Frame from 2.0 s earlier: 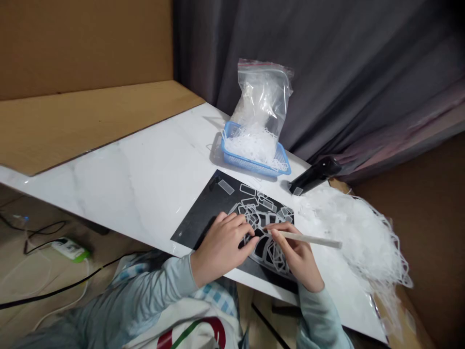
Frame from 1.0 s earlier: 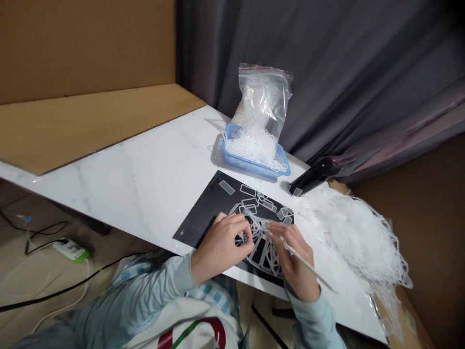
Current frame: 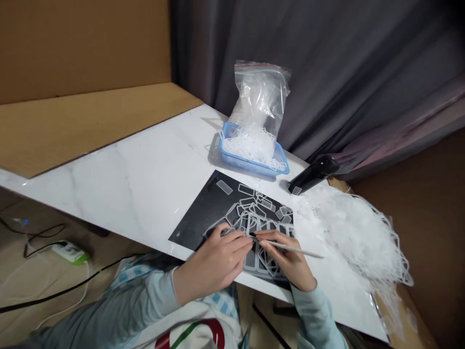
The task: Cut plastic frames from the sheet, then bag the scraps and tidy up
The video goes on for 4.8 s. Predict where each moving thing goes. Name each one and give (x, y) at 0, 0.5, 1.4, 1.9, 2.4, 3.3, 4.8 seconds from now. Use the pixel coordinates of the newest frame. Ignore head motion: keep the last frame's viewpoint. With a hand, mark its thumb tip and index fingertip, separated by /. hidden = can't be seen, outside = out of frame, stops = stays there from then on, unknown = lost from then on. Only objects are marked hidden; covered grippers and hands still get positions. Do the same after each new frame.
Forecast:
white craft knife: (288, 247) (279, 278) (298, 286) (287, 295) (287, 296) (332, 259) (281, 311)
left hand: (246, 257)/(255, 250) (244, 256)/(251, 255) (234, 276)/(244, 273) (233, 270)/(242, 269) (234, 270)/(241, 269) (230, 267)/(245, 270) (236, 268)/(251, 266)
right hand: (261, 243)/(255, 240) (256, 249)/(246, 241) (266, 268)/(258, 265) (256, 278)/(247, 272) (253, 277)/(246, 271) (305, 236)/(300, 229) (261, 273)/(256, 259)

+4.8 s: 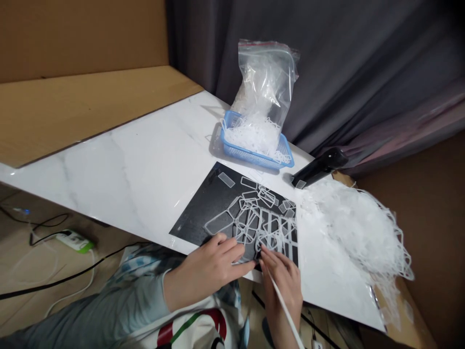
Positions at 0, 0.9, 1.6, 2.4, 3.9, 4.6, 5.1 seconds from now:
white craft knife: (283, 305) (326, 260) (297, 253) (286, 250) (283, 271) (337, 241) (305, 258)
left hand: (239, 262)/(253, 260) (258, 285)/(263, 252) (259, 270)/(262, 241) (258, 264)/(261, 243) (256, 263)/(257, 247) (256, 266)/(258, 247) (258, 273)/(260, 248)
right hand: (264, 267)/(258, 254) (292, 236)/(287, 232) (270, 241)/(263, 237) (267, 231)/(259, 227) (264, 242)/(254, 232) (303, 226)/(297, 224) (278, 243)/(272, 237)

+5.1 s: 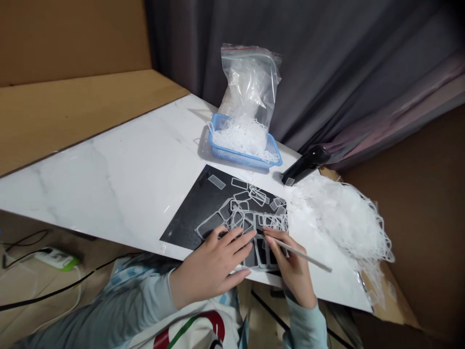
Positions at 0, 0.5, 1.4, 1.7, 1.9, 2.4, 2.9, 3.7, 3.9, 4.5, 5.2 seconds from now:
white craft knife: (295, 252) (295, 251) (284, 266) (336, 250) (358, 255) (305, 294) (305, 294) (301, 303) (287, 310) (349, 268) (312, 303)
left hand: (251, 271)/(253, 247) (238, 274)/(255, 248) (240, 268)/(255, 248) (239, 271)/(255, 247) (239, 274)/(256, 247) (242, 265)/(255, 265) (238, 262)/(253, 264) (240, 262)/(251, 264) (242, 263)/(251, 264) (242, 268)/(249, 271) (237, 264)/(262, 259)
right hand: (270, 240)/(264, 235) (269, 241)/(262, 235) (262, 242)/(254, 235) (312, 220)/(311, 209) (328, 221)/(326, 213) (272, 276)/(264, 271) (271, 277)/(262, 274) (266, 277)/(258, 270) (262, 275)/(254, 265) (328, 233)/(330, 228) (276, 277)/(268, 270)

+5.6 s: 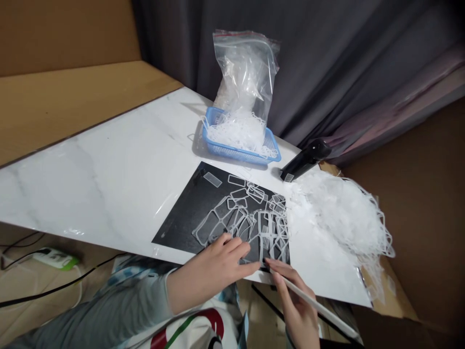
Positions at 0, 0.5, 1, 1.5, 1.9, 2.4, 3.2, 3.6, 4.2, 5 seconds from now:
white craft knife: (311, 302) (307, 309) (335, 301) (337, 277) (291, 280) (297, 277) (288, 274) (284, 284) (330, 274) (298, 276)
left hand: (237, 262)/(259, 261) (236, 262)/(258, 262) (235, 262)/(257, 263) (232, 264)/(254, 248) (235, 262)/(247, 251) (235, 271)/(250, 247) (234, 265)/(246, 252) (235, 267)/(248, 250) (233, 267)/(237, 264) (231, 266)/(252, 254)
right hand: (276, 276)/(268, 267) (272, 279)/(264, 271) (305, 251)/(307, 236) (295, 245)/(290, 238) (261, 257)/(253, 249) (266, 258)/(259, 253) (259, 256)/(251, 252) (267, 245)/(262, 237) (292, 247)/(286, 241) (267, 260)/(260, 257)

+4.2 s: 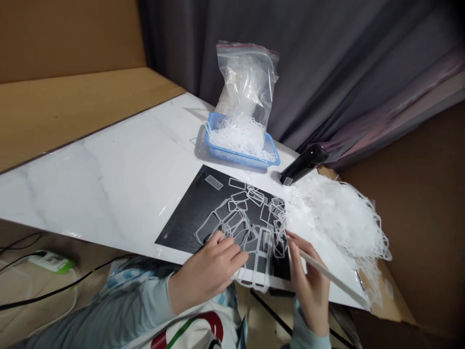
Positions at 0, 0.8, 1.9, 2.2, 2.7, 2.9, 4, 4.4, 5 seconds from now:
white craft knife: (328, 274) (297, 277) (343, 291) (297, 291) (289, 272) (289, 268) (275, 225) (267, 222) (269, 224)
translucent plastic frame sheet: (237, 238) (234, 239) (231, 234) (231, 231) (231, 229) (231, 229) stops
left hand: (233, 269)/(237, 265) (231, 268)/(252, 255) (232, 267)/(247, 228) (235, 272)/(250, 243) (235, 271)/(245, 249) (235, 273)/(245, 249) (233, 274)/(244, 251) stops
right hand: (291, 248)/(285, 243) (267, 262)/(260, 258) (303, 254)/(297, 247) (265, 269)/(258, 264) (260, 260)/(253, 254) (260, 258)/(253, 252) (255, 238)/(252, 241) (252, 242)/(254, 245) (256, 248)/(260, 254)

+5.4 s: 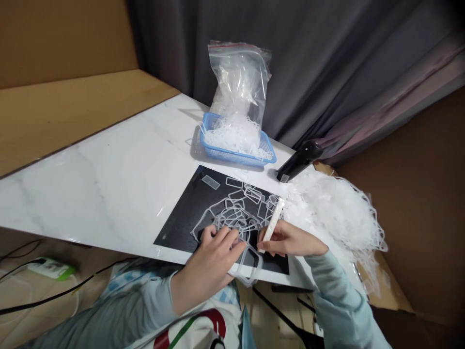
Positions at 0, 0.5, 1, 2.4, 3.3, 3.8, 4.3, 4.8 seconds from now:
white craft knife: (272, 223) (285, 277) (286, 263) (269, 257) (264, 308) (276, 293) (260, 302) (316, 206)
translucent plastic frame sheet: (229, 225) (228, 223) (224, 234) (220, 214) (217, 216) (208, 112) (97, 140) (39, 119)
small rectangular plastic frame: (249, 266) (241, 263) (245, 266) (235, 258) (234, 259) (234, 259) (230, 249) (245, 226)
left hand: (236, 265)/(241, 251) (245, 279)/(249, 247) (251, 243)/(248, 245) (234, 173)/(234, 176) (237, 200)/(227, 197) outside/(244, 22) (167, 108)/(167, 84) (223, 182)/(213, 185)
right hand: (257, 248)/(261, 253) (257, 260)/(248, 250) (259, 250)/(257, 258) (241, 264)/(242, 263) (236, 284)/(247, 288) (259, 255)/(266, 266) (244, 270)/(250, 280) (310, 185)/(299, 193)

